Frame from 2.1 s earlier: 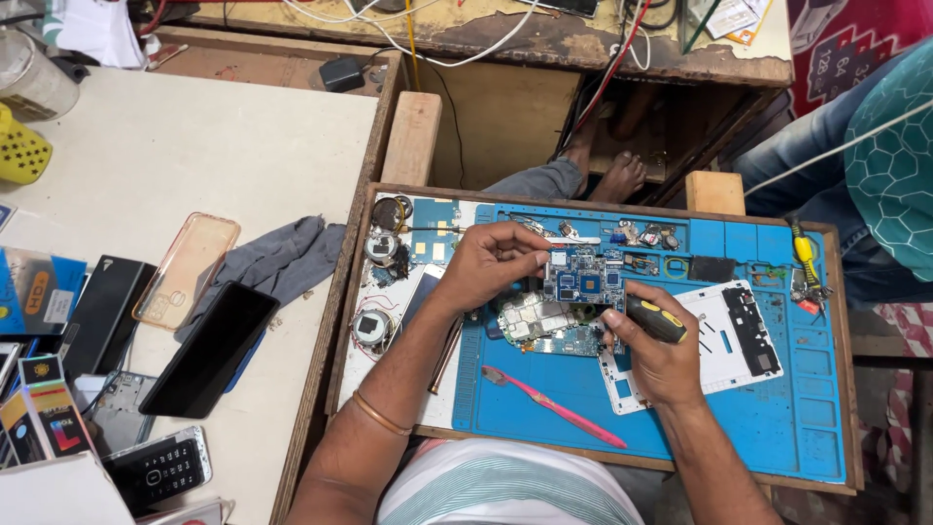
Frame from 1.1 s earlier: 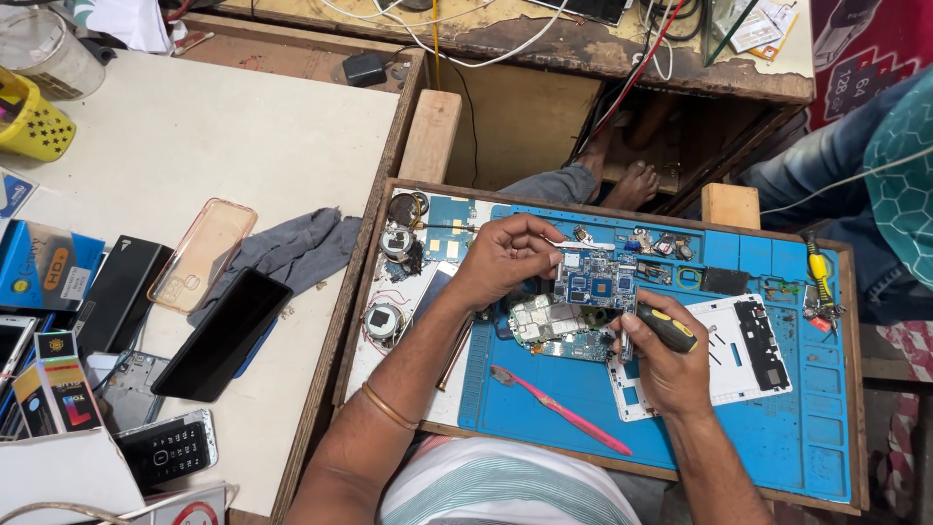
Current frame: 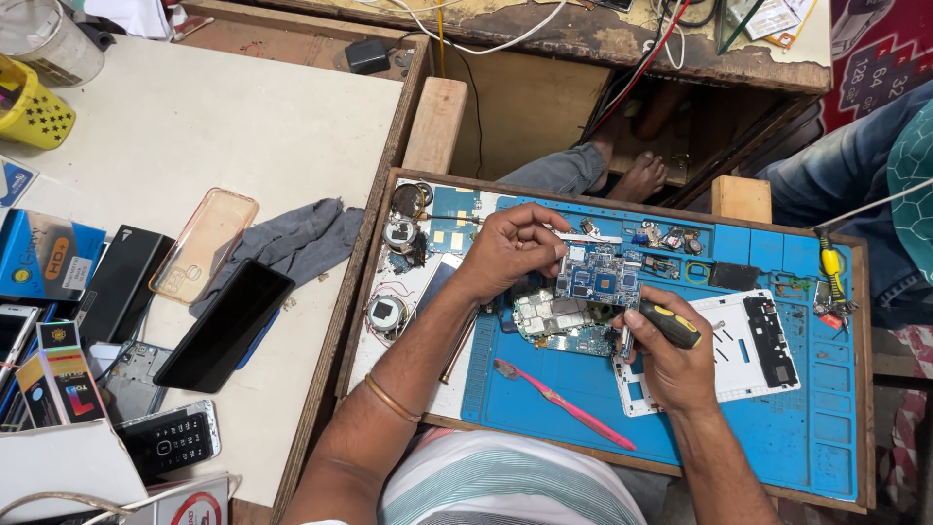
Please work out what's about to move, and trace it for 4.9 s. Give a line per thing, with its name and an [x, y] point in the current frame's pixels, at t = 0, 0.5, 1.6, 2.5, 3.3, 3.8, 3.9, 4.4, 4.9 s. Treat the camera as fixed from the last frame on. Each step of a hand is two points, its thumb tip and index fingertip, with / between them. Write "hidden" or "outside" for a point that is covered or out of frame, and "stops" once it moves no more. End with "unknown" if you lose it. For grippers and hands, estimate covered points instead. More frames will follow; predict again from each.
blue circuit board: [602, 279] [602, 279] [604, 278] [619, 271] stops
left hand: [560, 250]/[565, 229] [559, 249]/[564, 229] [566, 248]/[570, 239] [583, 294]/[586, 229] [586, 301]/[593, 226] [587, 303]/[591, 227] [587, 304]/[590, 227] [587, 305]/[584, 228] [584, 306]/[583, 230]

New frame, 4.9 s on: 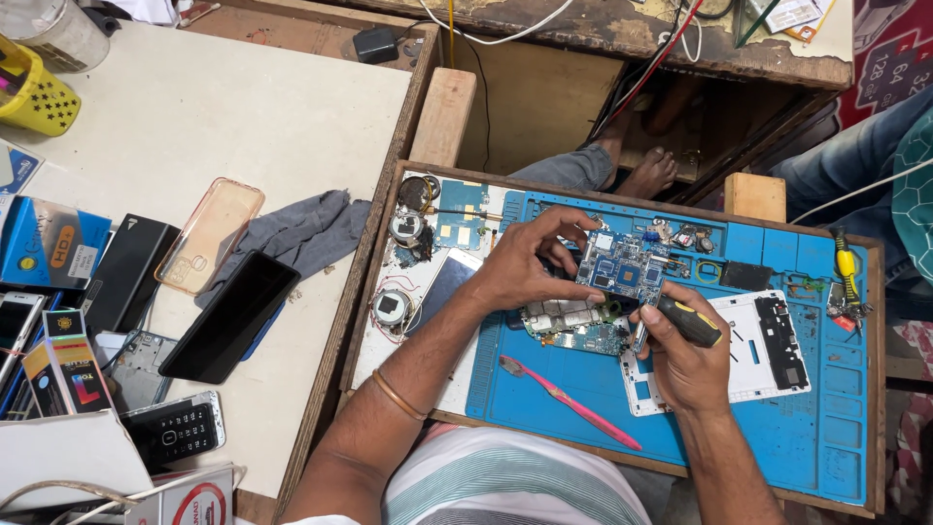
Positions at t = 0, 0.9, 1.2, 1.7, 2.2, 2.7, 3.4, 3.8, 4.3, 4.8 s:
blue circuit board: [625, 271] [616, 277] [614, 279] [609, 281] [606, 283] [610, 282] [616, 279] [610, 275] [601, 284] [567, 301]
black and yellow screwdriver: [685, 318] [679, 322] [678, 323] [675, 323] [671, 323] [675, 323] [681, 320] [679, 317] [670, 319] [654, 335]
left hand: [593, 304]/[594, 227] [570, 247]/[573, 236] [568, 251]/[568, 242] [567, 251]/[562, 245] [577, 249]/[571, 243] [580, 252]/[566, 263] [581, 255]/[573, 261] [578, 254]/[574, 236] [576, 331]/[582, 243] [550, 341]/[543, 264]
right hand: [649, 311]/[650, 285] [642, 316]/[645, 288] [642, 317]/[643, 289] [637, 318]/[637, 292] [635, 320]/[635, 293] [638, 318]/[639, 291] [642, 315]/[646, 287] [642, 313]/[645, 287] [634, 320]/[635, 294] [621, 331]/[635, 303]

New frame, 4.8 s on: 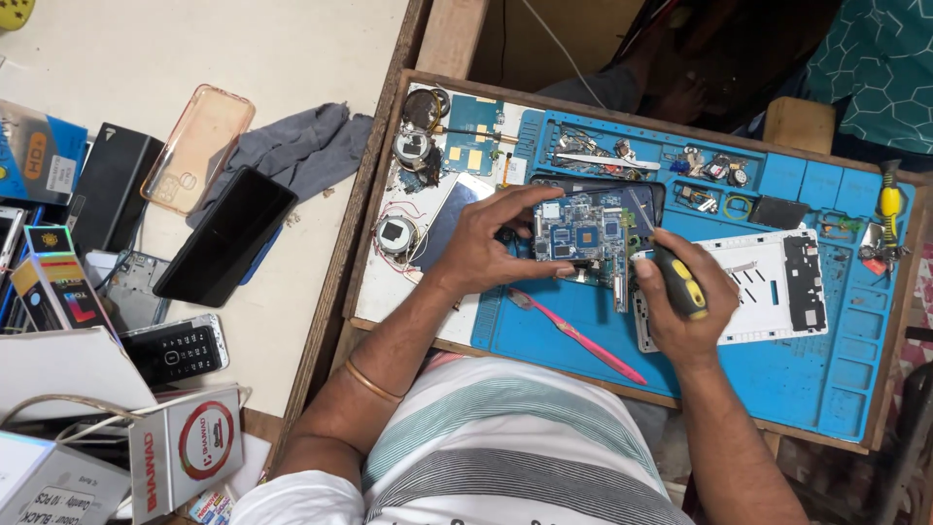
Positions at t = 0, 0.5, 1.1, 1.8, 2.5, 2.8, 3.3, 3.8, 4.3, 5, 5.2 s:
black and yellow screwdriver: [674, 271] [628, 308] [634, 305] [631, 305] [632, 298] [633, 300] [681, 281] [711, 258] [660, 276] stops
left hand: [563, 275]/[561, 191] [567, 274]/[568, 195] [568, 278]/[571, 201] [568, 277]/[573, 201] [567, 278]/[573, 201] [567, 278]/[573, 201] [564, 261]/[559, 182] [557, 261]/[552, 181] [562, 271]/[565, 188] [542, 216]/[552, 200] [539, 211]/[550, 203]
right hand: [639, 266]/[657, 238] [594, 301]/[605, 272] [603, 297]/[608, 268] [600, 299]/[604, 271] [602, 297]/[606, 267] [602, 299]/[606, 269] [650, 274]/[659, 247] [679, 250]/[687, 224] [620, 273]/[619, 247] stops

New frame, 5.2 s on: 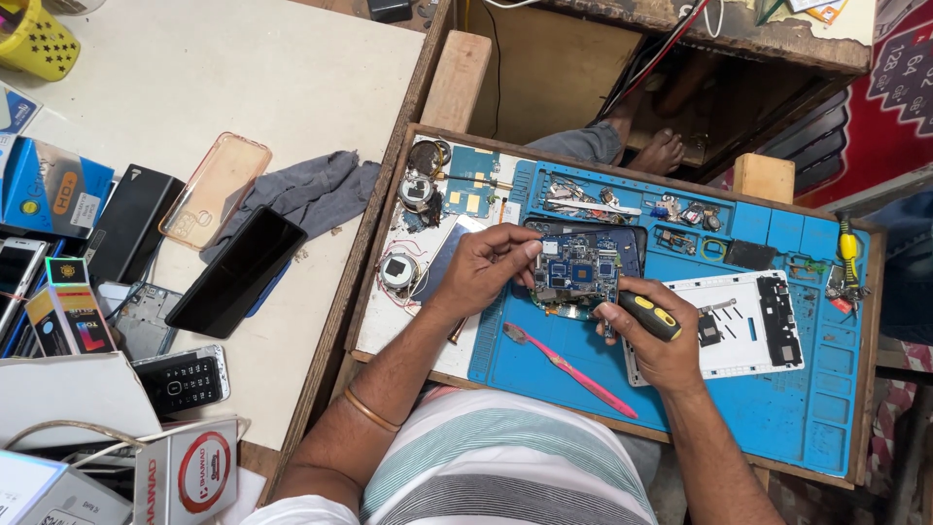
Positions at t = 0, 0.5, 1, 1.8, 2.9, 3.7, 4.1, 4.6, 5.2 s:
black and yellow screwdriver: [646, 314] [642, 316] [642, 315] [652, 306] [618, 335] [681, 306] [655, 312] [647, 316] [645, 317]
left hand: [532, 250]/[542, 244] [531, 252]/[535, 252] [532, 251]/[535, 238] [560, 311]/[555, 223] [562, 310]/[562, 236] [555, 297]/[546, 219] [547, 283]/[550, 226] [529, 259]/[535, 245] [529, 259]/[533, 247]
right hand: [608, 311]/[609, 286] [604, 315]/[607, 289] [605, 313]/[607, 288] [613, 307]/[611, 282] [588, 334]/[596, 296] [643, 303]/[653, 278] [611, 305]/[611, 284] [604, 311]/[603, 292] [602, 313]/[601, 294]

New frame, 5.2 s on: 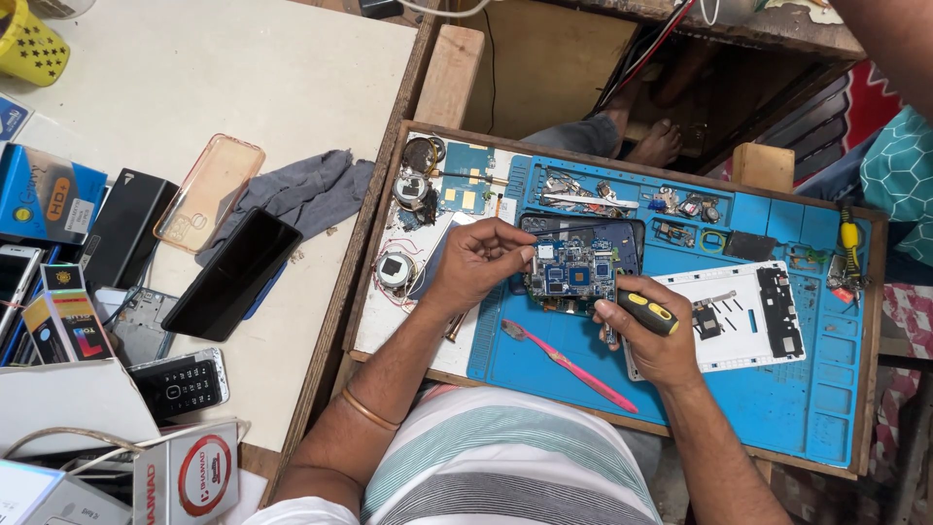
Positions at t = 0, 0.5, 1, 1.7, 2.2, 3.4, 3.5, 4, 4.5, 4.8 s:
left hand: [526, 255]/[530, 243] [525, 255]/[528, 244] [532, 260]/[536, 236] [557, 309]/[550, 230] [558, 308]/[549, 235] [556, 297]/[543, 230] [556, 297]/[544, 231] [555, 297]/[542, 228] [556, 305]/[549, 233] [556, 310]/[552, 236]
right hand: [601, 308]/[600, 289] [601, 307]/[597, 289] [605, 305]/[603, 282] [613, 301]/[608, 277] [614, 299]/[608, 277] [619, 307]/[628, 275] [620, 305]/[630, 274] [637, 298]/[641, 272] [614, 296]/[611, 273] [604, 303]/[599, 290]

